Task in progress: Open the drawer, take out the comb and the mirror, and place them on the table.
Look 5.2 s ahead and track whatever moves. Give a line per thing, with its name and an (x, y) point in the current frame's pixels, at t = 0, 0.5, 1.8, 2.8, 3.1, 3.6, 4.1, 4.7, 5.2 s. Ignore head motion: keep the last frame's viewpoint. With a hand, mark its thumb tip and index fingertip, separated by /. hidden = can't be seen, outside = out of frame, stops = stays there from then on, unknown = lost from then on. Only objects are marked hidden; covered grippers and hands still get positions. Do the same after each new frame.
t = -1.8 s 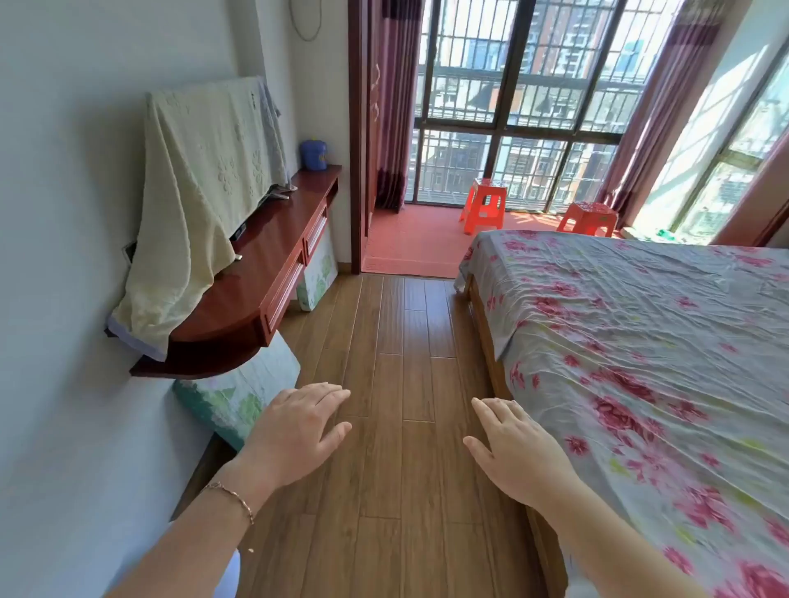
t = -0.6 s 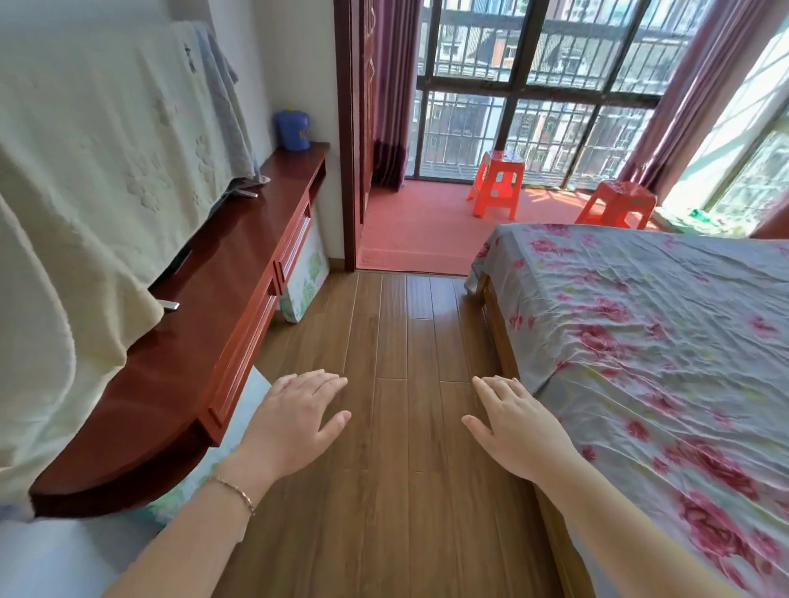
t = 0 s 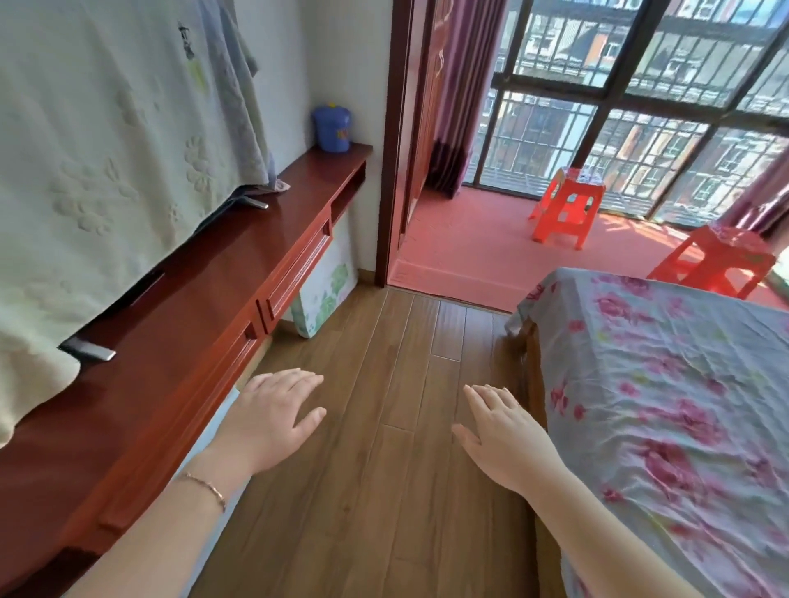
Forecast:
red-fronted wooden drawer: (185, 419) (185, 419) (185, 419) (221, 424) (251, 434) (274, 443) (265, 416) stops
yellow hand mirror: hidden hidden hidden hidden (193, 397) (193, 397) (193, 397) (198, 436) (194, 450)
cream comb: hidden hidden hidden hidden (215, 343) (215, 343) (215, 343) (224, 380) (225, 388)
left hand: (322, 405)/(326, 369) (240, 345)/(228, 335) (162, 424)/(169, 415) (192, 489)/(208, 471) (234, 501)/(248, 486) (265, 504)/(268, 484) (289, 396)/(311, 396) (239, 420)/(237, 423) (237, 456)/(239, 457)
right hand: (453, 415)/(463, 371) (345, 318)/(340, 290) (222, 355)/(221, 366) (263, 383)/(257, 378) (291, 389)/(290, 380) (315, 399)/(305, 398) (303, 386)/(292, 402) (248, 389)/(246, 381) (250, 401)/(244, 383)

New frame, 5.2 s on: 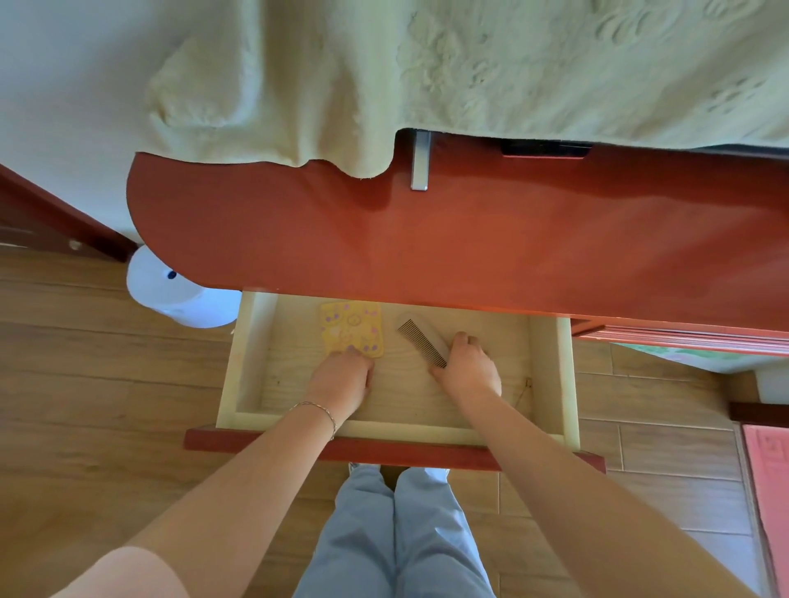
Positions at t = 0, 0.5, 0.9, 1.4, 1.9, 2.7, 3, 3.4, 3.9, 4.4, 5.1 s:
red-fronted wooden drawer: (397, 422) (397, 422) (397, 422) (397, 422) (397, 422) (397, 422) (397, 422) (397, 422) (397, 422) (392, 425) (397, 358)
yellow hand mirror: (351, 334) (363, 335) (370, 335) (414, 365) (466, 226) (481, 210) stops
cream comb: (424, 342) (434, 353) (447, 353) (505, 372) (552, 245) (548, 223) (542, 227) stops
left hand: (361, 380)/(362, 381) (344, 379)/(343, 355) (377, 368)/(361, 354) (386, 406)/(380, 373) (461, 271)/(442, 258) (496, 254)/(488, 223) (489, 253)/(482, 222) (494, 252)/(485, 210) (483, 307)/(480, 257) (398, 479)/(407, 371) (388, 395)/(405, 297)
right hand: (431, 365)/(458, 339) (451, 367)/(450, 362) (459, 369)/(453, 367) (525, 385)/(512, 385) (558, 277)/(546, 275) (562, 246)/(559, 200) (555, 245)/(556, 203) (547, 251)/(557, 210) (480, 344)/(489, 289) (426, 471)/(428, 369) (435, 382)/(440, 305)

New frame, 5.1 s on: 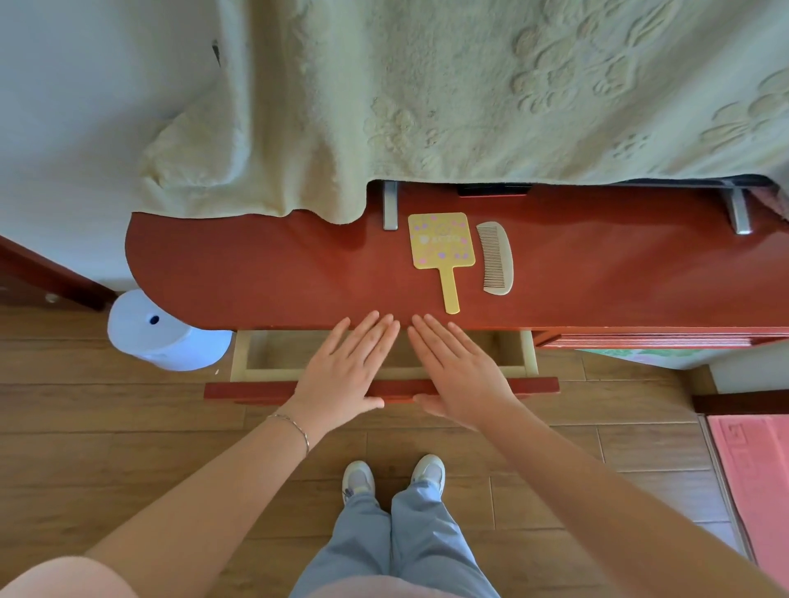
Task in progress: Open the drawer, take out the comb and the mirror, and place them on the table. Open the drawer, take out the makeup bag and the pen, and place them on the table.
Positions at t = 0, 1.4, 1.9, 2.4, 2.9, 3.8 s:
red-fronted wooden drawer: (383, 380) (419, 342) stops
left hand: (378, 413)/(386, 324) (570, 390)/(573, 361) (667, 417)/(662, 383) (701, 379)/(688, 347) (698, 311)/(679, 283) (576, 360)/(580, 362)
right hand: (419, 397)/(417, 328) (648, 453)/(677, 421) (772, 516)/outside outside outside/(781, 314) (692, 365)/(690, 362)

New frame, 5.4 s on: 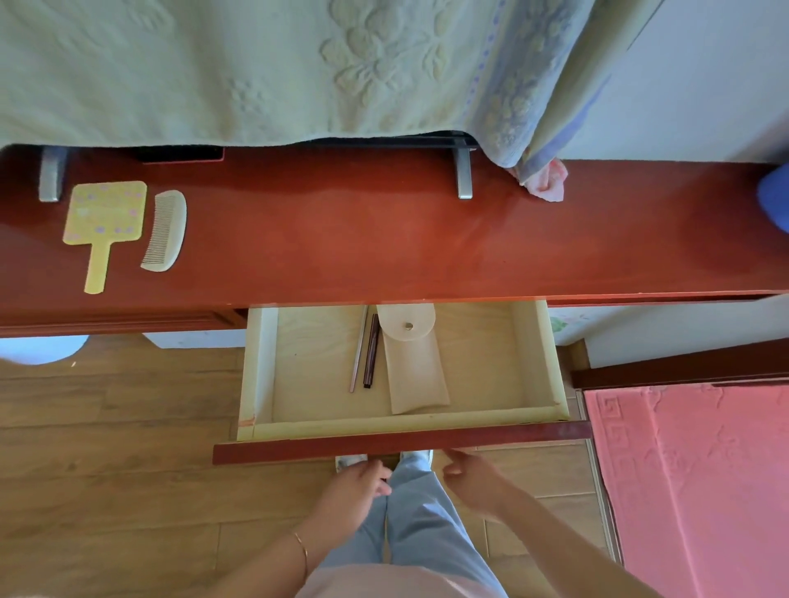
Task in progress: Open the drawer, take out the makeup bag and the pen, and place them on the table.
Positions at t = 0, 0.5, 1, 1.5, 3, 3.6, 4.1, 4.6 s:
cream makeup pouch: (413, 356) (413, 356) (413, 357) (413, 365) (254, 223) stops
dark makeup pen: (371, 350) (371, 350) (371, 350) (371, 350) (371, 350) (371, 349) (384, 356) (389, 315)
left hand: (380, 462)/(392, 477) (385, 354)/(396, 357) (388, 360)/(392, 346) (381, 375)/(385, 357) (229, 236)/(232, 217) (353, 350)/(351, 354) (355, 359)/(352, 358) (355, 344)/(355, 344)
right hand: (448, 470)/(439, 457) (435, 352)/(428, 343) (444, 354)/(436, 349) (443, 365)/(440, 365) (312, 237)/(309, 239) (378, 336)/(387, 343) (383, 350)/(390, 352) (387, 305)/(394, 311)

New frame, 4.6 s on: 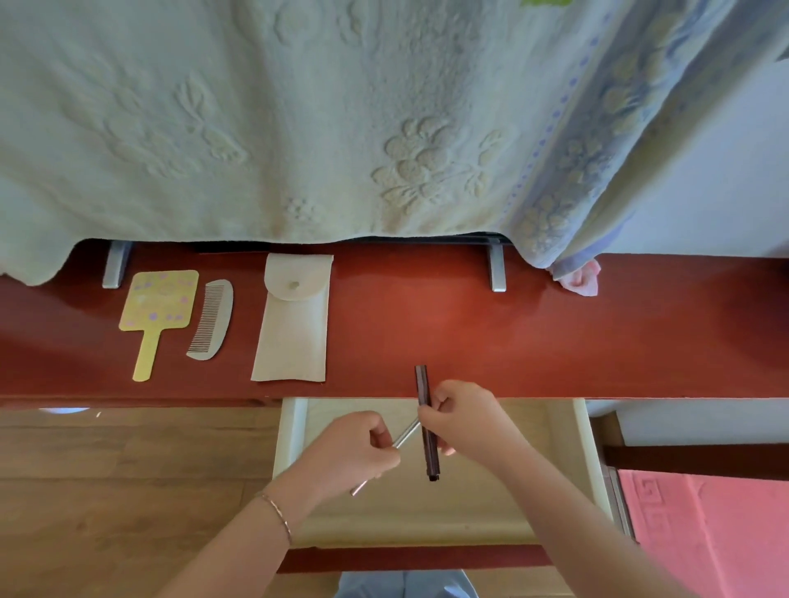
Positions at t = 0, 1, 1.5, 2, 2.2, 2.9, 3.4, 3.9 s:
red-fronted wooden drawer: (438, 528) (438, 528) (438, 528) (438, 528) (437, 524) (433, 446) (430, 407) (430, 407)
thin silver makeup pencil: (387, 456) (366, 318) stops
dark makeup pen: (427, 422) (391, 323) stops
left hand: (391, 451)/(391, 451) (368, 323)/(357, 324) (391, 370)/(376, 347) (412, 577)/(412, 475) (411, 574)/(419, 469) (400, 466)/(409, 393) (400, 397)/(418, 382) (421, 410)/(427, 380)
right hand: (424, 410)/(431, 416) (389, 312)/(401, 325) (413, 369)/(423, 344) (425, 545)/(427, 449) (434, 565)/(429, 461) (434, 465)/(440, 385) (442, 406)/(434, 377) (453, 407)/(451, 374)

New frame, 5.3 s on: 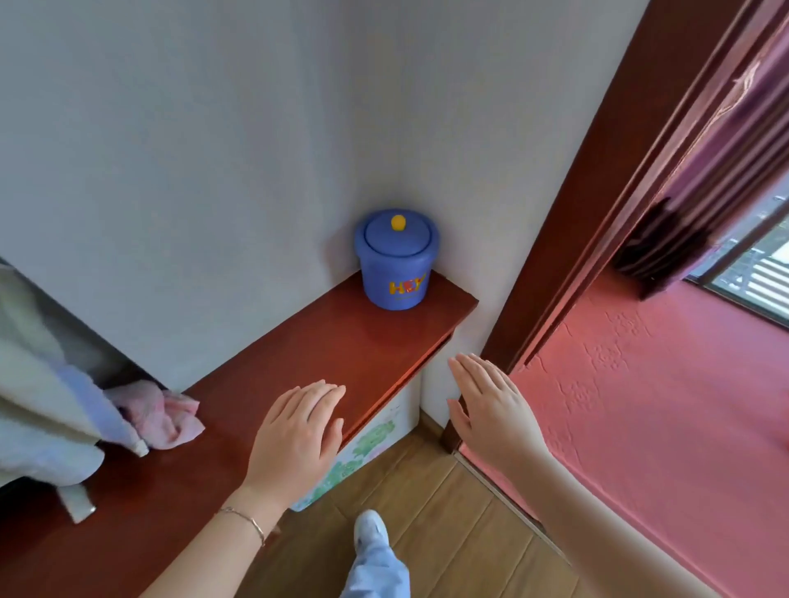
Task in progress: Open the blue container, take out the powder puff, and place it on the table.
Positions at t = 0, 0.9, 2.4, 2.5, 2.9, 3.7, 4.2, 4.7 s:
blue lid with yellow knob: (397, 232) (391, 221) (438, 190) (437, 190) (429, 185) (391, 229) (392, 230) (383, 223)
round white powder puff: hidden hidden hidden hidden (408, 242) (325, 258) (272, 355) (269, 383)
left hand: (338, 414)/(341, 394) (350, 254)/(345, 251) unknown
right hand: (454, 397)/(455, 364) (397, 235)/(399, 219) (450, 195)/(446, 188) (449, 195)/(445, 189) (441, 190)/(438, 180) (397, 225)/(401, 230) (395, 224)/(400, 220) (348, 274)/(344, 253)

